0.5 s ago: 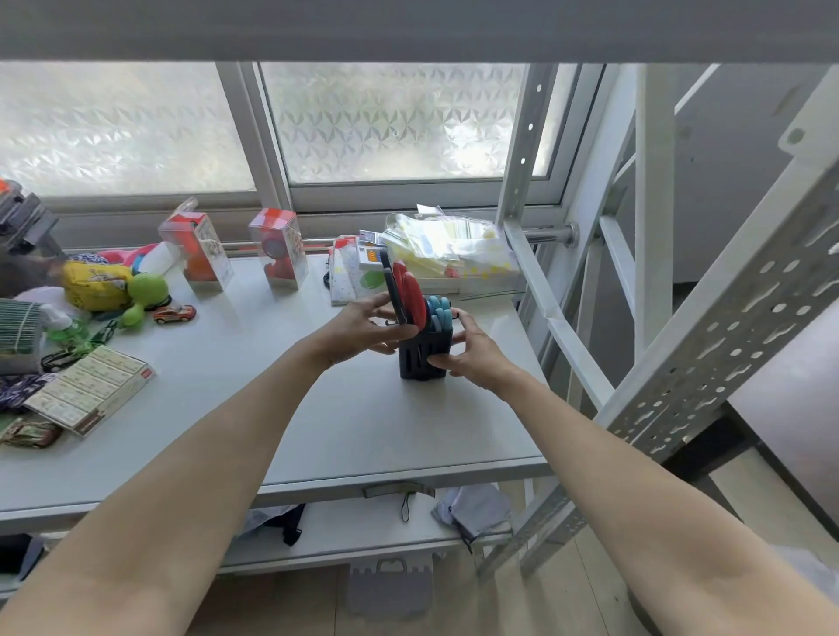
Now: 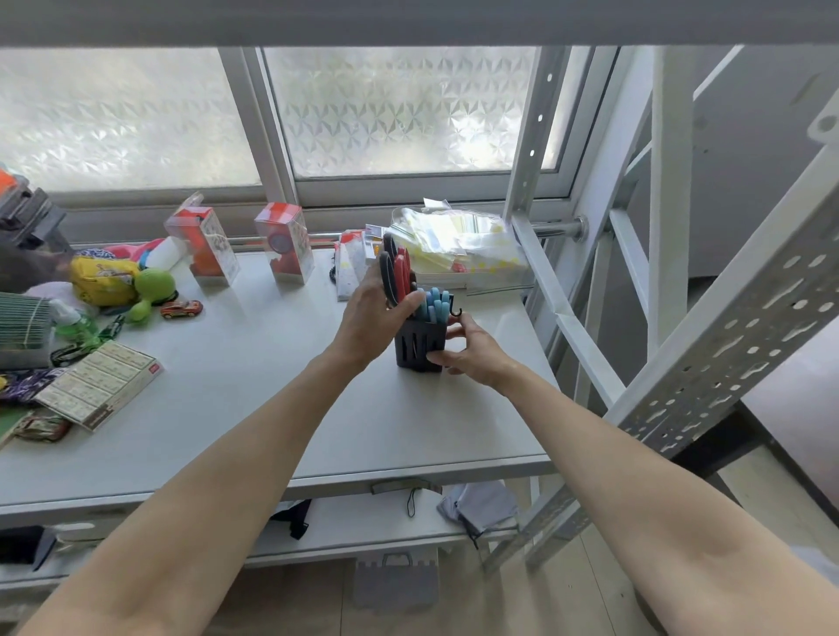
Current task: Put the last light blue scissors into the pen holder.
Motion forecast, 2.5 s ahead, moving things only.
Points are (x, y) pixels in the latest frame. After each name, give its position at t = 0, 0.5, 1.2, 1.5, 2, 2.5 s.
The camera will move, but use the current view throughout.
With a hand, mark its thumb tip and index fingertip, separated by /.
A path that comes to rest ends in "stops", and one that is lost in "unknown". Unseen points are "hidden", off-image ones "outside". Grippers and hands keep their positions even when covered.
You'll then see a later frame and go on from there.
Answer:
left hand: (425, 290)/(408, 269) (423, 341)/(414, 292) (416, 338)/(412, 304) (414, 338)/(411, 305) (421, 329)/(414, 296) (407, 347)/(383, 306)
right hand: (429, 353)/(441, 324) (431, 355)/(437, 316) (428, 320)/(410, 288) (424, 316)/(413, 291) (430, 321)/(422, 288) (425, 369)/(443, 316)

